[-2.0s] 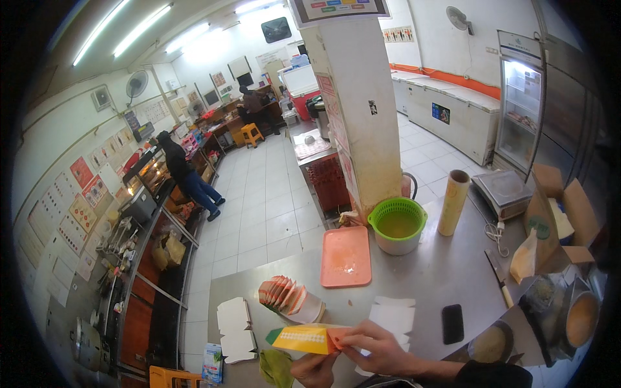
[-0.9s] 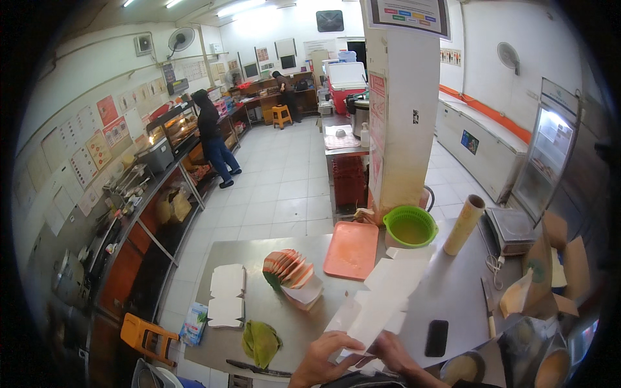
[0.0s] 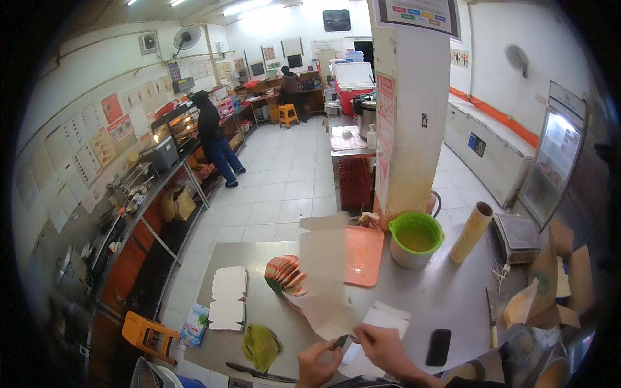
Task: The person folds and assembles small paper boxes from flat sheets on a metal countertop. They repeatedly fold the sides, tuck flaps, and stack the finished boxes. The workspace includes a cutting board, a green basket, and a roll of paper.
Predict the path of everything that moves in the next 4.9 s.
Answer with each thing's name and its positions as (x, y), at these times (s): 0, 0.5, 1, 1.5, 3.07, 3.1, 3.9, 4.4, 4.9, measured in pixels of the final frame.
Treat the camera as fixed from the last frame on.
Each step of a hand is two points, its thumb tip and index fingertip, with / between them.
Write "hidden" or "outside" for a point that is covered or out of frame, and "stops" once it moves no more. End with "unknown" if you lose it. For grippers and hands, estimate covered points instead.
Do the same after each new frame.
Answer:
orange, yellow and green paper box: (325, 281) (281, 322) (283, 312) (338, 305) (304, 347) (304, 347) (358, 321) (345, 334) (340, 337)
left hand: (338, 349)/(337, 340) (336, 339)/(333, 330) (331, 351)/(330, 340) (371, 354)/(368, 345) (344, 337)/(336, 326) (343, 337)/(335, 326) (366, 339)/(364, 325) (345, 334)/(345, 331) (340, 332)/(339, 327)
right hand: (355, 335)/(355, 323) (346, 339)/(348, 332) (343, 352)/(338, 346) (357, 334)/(363, 310) (346, 342)/(345, 335) (345, 342)/(345, 334) (371, 327)/(369, 310) (360, 332)/(360, 327) (352, 330)/(353, 323)

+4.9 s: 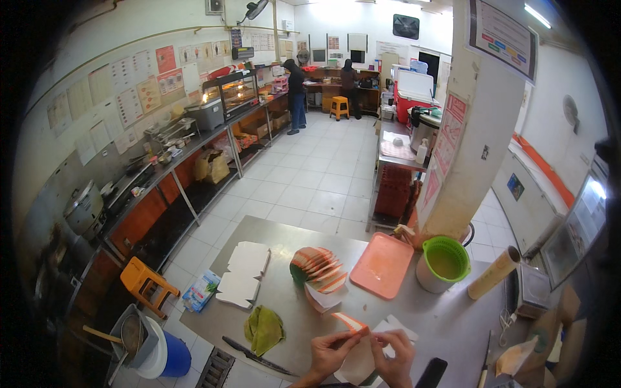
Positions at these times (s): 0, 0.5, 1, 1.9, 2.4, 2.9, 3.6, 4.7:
orange, yellow and green paper box: (356, 344) (348, 344) (344, 338) (340, 326) (342, 322) (343, 325) (341, 321) (346, 322)
right hand: (372, 340)/(375, 334) (364, 342)/(369, 337) (364, 343)/(367, 337) (361, 337)/(364, 331) (362, 332)/(365, 327) (363, 333)/(363, 328) (361, 336)/(361, 331) (367, 334)/(369, 330)

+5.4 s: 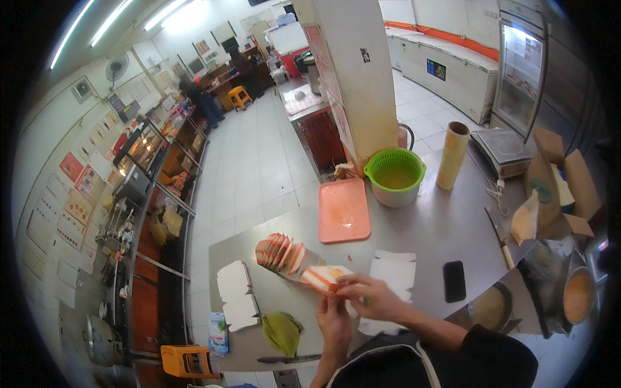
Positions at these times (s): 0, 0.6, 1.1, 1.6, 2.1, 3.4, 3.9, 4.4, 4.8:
orange, yellow and green paper box: (327, 279) (352, 274) (300, 290) (305, 312) (310, 331) (316, 280) (315, 303) (322, 290) (320, 314)
left hand: (327, 295)/(329, 284) (351, 296)/(356, 290) (358, 304)/(359, 295) (337, 301)/(332, 294) (348, 305)/(341, 295) (366, 305)/(360, 289) (338, 298)/(331, 292) (352, 304)/(345, 298) (339, 315)/(334, 304)
right hand: (346, 306)/(336, 294) (372, 301)/(368, 290) (362, 293)/(363, 286) (342, 306)/(339, 299) (350, 302)/(344, 294) (351, 292)/(348, 269) (354, 306)/(353, 291) (350, 303)/(348, 285) (341, 313)/(340, 305)

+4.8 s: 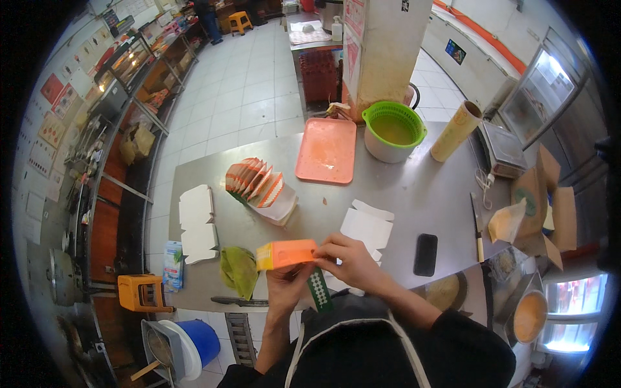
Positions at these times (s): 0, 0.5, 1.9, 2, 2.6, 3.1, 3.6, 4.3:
orange, yellow and green paper box: (291, 260) (286, 263) (319, 234) (328, 232) (348, 261) (347, 245) (325, 240) (258, 178)
left hand: (312, 265)/(308, 252) (304, 264)/(299, 251) (270, 210)/(289, 208) (269, 199)/(290, 197) (320, 221)/(333, 230) (331, 253)/(326, 228) (311, 248)/(319, 260) (243, 172)/(239, 161)
right hand: (315, 263)/(316, 255) (308, 256)/(309, 250) (331, 210)/(338, 199) (336, 205)/(345, 196) (348, 216)/(346, 227) (364, 230)/(359, 230) (325, 282)/(349, 220) (251, 205)/(269, 161)

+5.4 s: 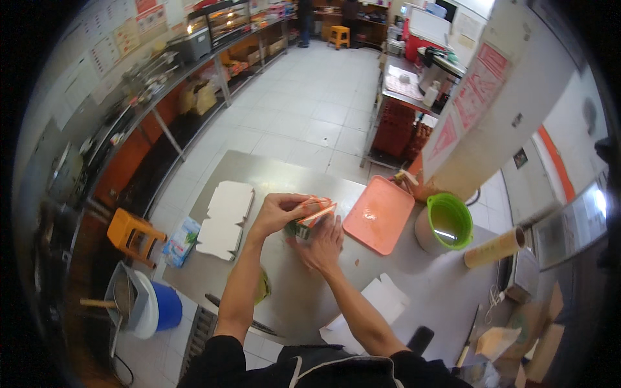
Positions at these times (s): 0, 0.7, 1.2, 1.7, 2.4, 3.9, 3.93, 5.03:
orange, yellow and green paper box: (312, 219) (322, 245) stops
orange, yellow and green paper box: hidden (371, 306) (382, 302) (378, 304) (366, 310) (353, 280) (353, 279) (358, 283)
thin stack of flat white box sheets: (371, 312) (371, 312) (386, 311) (389, 315) (385, 311) (413, 325) stops
left hand: (307, 210)/(308, 197) (339, 343)/(335, 321) (363, 343)/(362, 333) (355, 334)/(352, 332) (349, 324)/(354, 322) (349, 320)/(349, 315) stops
right hand: (295, 241)/(330, 212) (372, 327)/(383, 325) (384, 312)/(383, 317) (364, 324)/(360, 322) (367, 329)/(358, 329) (366, 328)/(366, 327) (367, 328)/(367, 327) (359, 325)/(366, 318)

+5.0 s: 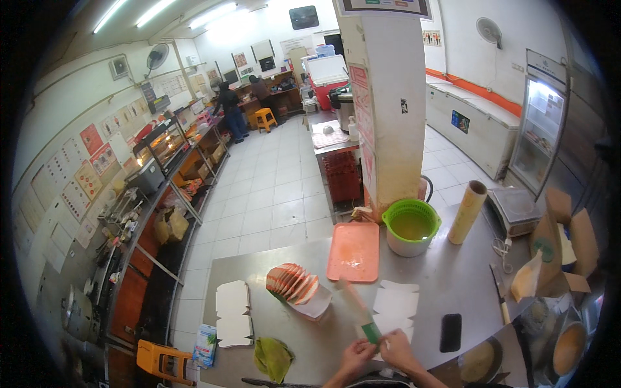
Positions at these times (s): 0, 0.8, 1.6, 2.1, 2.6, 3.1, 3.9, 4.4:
orange, yellow and green paper box: (359, 312) (357, 339) (345, 345) (347, 345) (377, 327) (364, 335) (350, 335) (347, 338)
left hand: (372, 346)/(372, 340) (377, 339)/(378, 337) (381, 335)/(379, 327) (375, 336)/(372, 328) (392, 348)/(390, 336) (357, 329)/(358, 326) (363, 335)/(360, 327) (367, 340)/(366, 333)
right hand: (377, 344)/(382, 336) (392, 337)/(393, 333) (385, 334)/(388, 331) (378, 351)/(372, 329) (391, 325)/(394, 316) (382, 335)/(381, 329) (370, 330)/(372, 326) (371, 337)/(373, 330)

